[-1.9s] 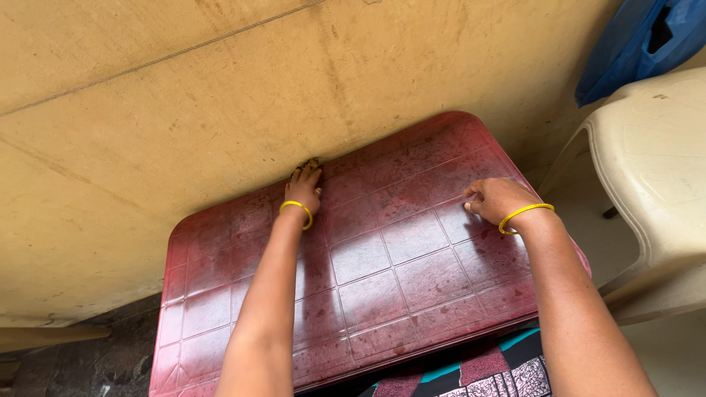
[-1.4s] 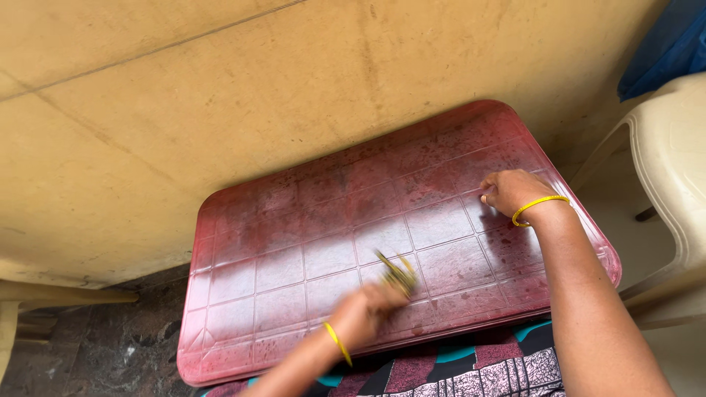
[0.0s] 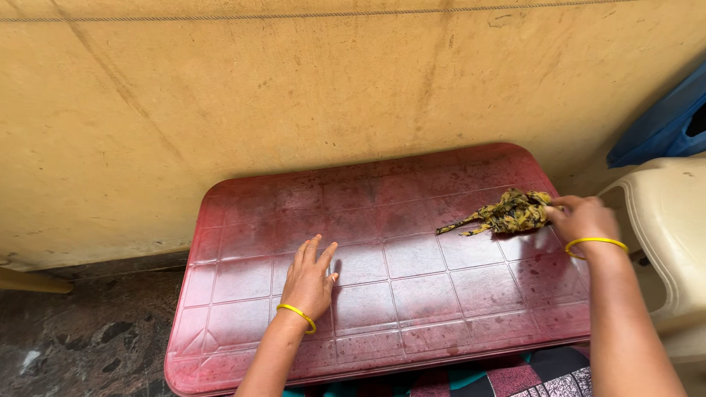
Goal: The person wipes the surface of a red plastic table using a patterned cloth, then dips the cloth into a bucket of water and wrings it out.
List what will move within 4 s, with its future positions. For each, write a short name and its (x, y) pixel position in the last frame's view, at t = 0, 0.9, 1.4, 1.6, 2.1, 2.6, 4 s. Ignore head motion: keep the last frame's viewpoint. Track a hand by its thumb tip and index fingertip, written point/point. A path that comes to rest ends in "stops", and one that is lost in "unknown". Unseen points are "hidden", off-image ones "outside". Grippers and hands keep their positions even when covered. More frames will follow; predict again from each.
yellow and black patterned cloth: (514, 213) (505, 167) (388, 205) (328, 260) (411, 227) (329, 177) (380, 224)
left hand: (335, 276)/(333, 244) (329, 274)/(324, 244) (321, 269)/(319, 242) (307, 257)/(304, 231) (305, 264)/(302, 239) (305, 264)/(299, 244) (301, 268)/(297, 252)
right hand: (545, 212)/(558, 202) (528, 176)/(530, 161) (393, 226)/(386, 224) (351, 270)/(338, 261) (433, 227)/(432, 208) (338, 185)/(339, 170) (381, 246)/(372, 216)

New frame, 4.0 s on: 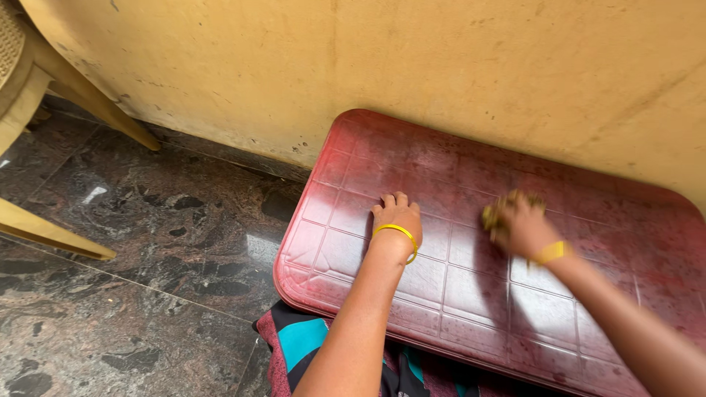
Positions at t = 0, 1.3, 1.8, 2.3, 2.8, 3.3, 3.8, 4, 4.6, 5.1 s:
yellow and black patterned cloth: (500, 215) (442, 137) (387, 276) (436, 173) (364, 132) (414, 195) (452, 185) (465, 216) (520, 350) (546, 312)
left hand: (412, 225)/(409, 207) (388, 211)/(384, 198) (380, 204)/(382, 169) (384, 203)/(384, 188) (356, 198)/(356, 156) (366, 225)/(375, 177) (360, 191)/(361, 168) (359, 187)/(357, 159) (371, 193)/(372, 166) (362, 190)/(363, 171)
right hand: (491, 237)/(494, 204) (442, 145)/(444, 131) (411, 295)/(384, 292) (436, 160)/(433, 140) (368, 145)/(363, 130) (386, 232)/(369, 231) (448, 207)/(456, 189) (342, 244)/(341, 223) (547, 381)/(522, 375) (550, 312)/(547, 309)

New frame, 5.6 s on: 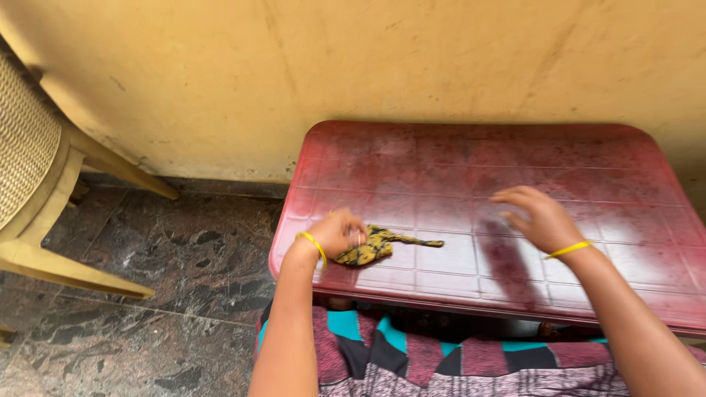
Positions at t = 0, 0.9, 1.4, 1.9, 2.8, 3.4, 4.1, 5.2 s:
yellow and black patterned cloth: (368, 247) (632, 250) (478, 260) (344, 196) (687, 318) (377, 231) (693, 260) (675, 207)
left hand: (357, 241)/(358, 234) (655, 293)/(651, 270) (474, 290)/(478, 277) (384, 194)/(356, 184) (686, 378)/outside (379, 248)/(374, 233) (653, 247)/(688, 225) (431, 231)/(428, 200)
right hand: (506, 216)/(497, 200) outside (705, 218)/(701, 209) (693, 217)/(688, 209) outside (698, 231)/(692, 223) outside (661, 217)/(688, 196)

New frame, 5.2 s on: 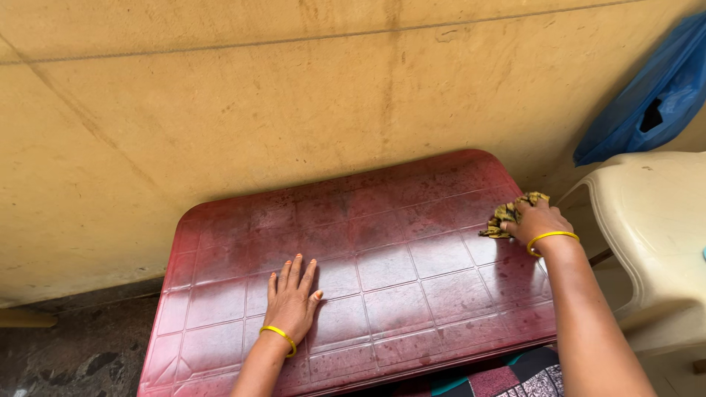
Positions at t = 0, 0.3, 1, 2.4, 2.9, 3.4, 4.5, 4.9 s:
yellow and black patterned cloth: (511, 215) (408, 246) (476, 203) (329, 298) (356, 255) (308, 208) (389, 287) (118, 340)
left hand: (320, 291)/(312, 260) (317, 288)/(305, 260) (319, 289)/(307, 263) (320, 286)/(308, 260) (324, 285)/(309, 259) (284, 268)/(267, 251) (238, 250)/(225, 237) (226, 249)/(217, 238)
right hand: (503, 226)/(517, 204) (410, 266)/(398, 253) (483, 198)/(491, 186) (348, 319)/(331, 305) (419, 227)/(419, 225) (341, 209)/(353, 193) (471, 244)/(458, 246) (288, 251)/(270, 242)

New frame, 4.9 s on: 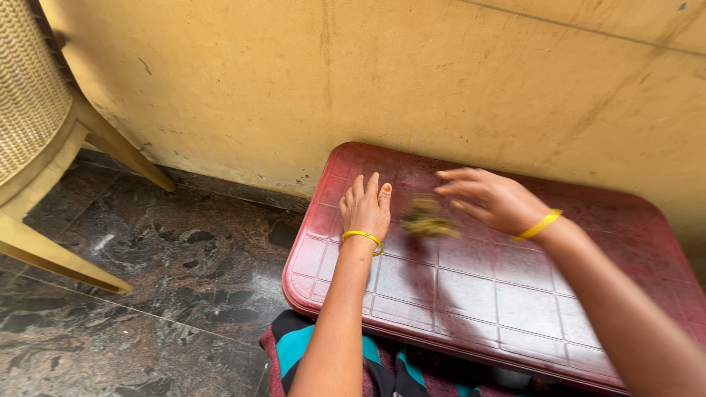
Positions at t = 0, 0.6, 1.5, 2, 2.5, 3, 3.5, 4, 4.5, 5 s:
yellow and black patterned cloth: (427, 221) (406, 184) outside outside outside outside outside (663, 258) (677, 228) (606, 257)
small light blue plastic bucket: hidden hidden outside outside outside (587, 230) (520, 240) stops
left hand: (387, 186)/(374, 173) (399, 196)/(388, 181) (450, 260)/(450, 228) (446, 262)/(449, 230) unknown
right hand: (461, 211)/(445, 196) (404, 229)/(397, 226) outside outside unknown

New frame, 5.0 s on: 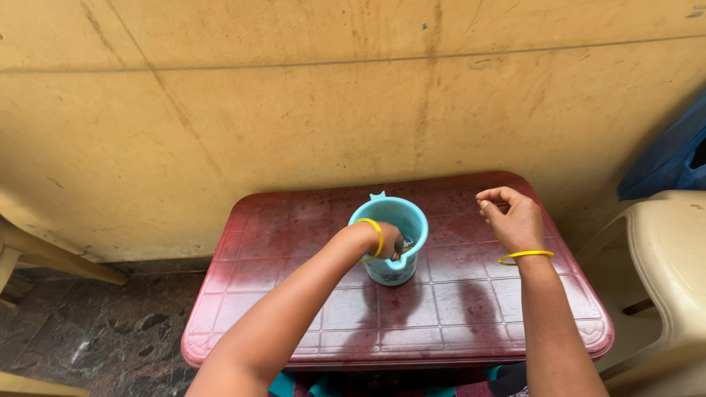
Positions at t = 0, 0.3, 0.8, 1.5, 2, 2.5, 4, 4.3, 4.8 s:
yellow and black patterned cloth: (403, 245) (402, 237) (400, 221) (392, 256) (400, 211) (418, 220) (430, 212) (425, 219) (423, 204)
left hand: (393, 256)/(399, 254) (387, 261)/(389, 258) (374, 187)/(377, 182) (379, 252)/(381, 246) (371, 169)/(371, 166) (362, 203)/(363, 181) (393, 210)/(387, 162) (376, 184)/(386, 175) (389, 219)/(397, 214)
right hand: (482, 203)/(479, 199) (481, 207)/(478, 203) (472, 214)/(470, 209) (468, 214)/(466, 211) (419, 231)/(417, 206) (413, 224)/(409, 205) (395, 224)/(413, 199) (400, 225)/(406, 205) (415, 210)/(424, 189)

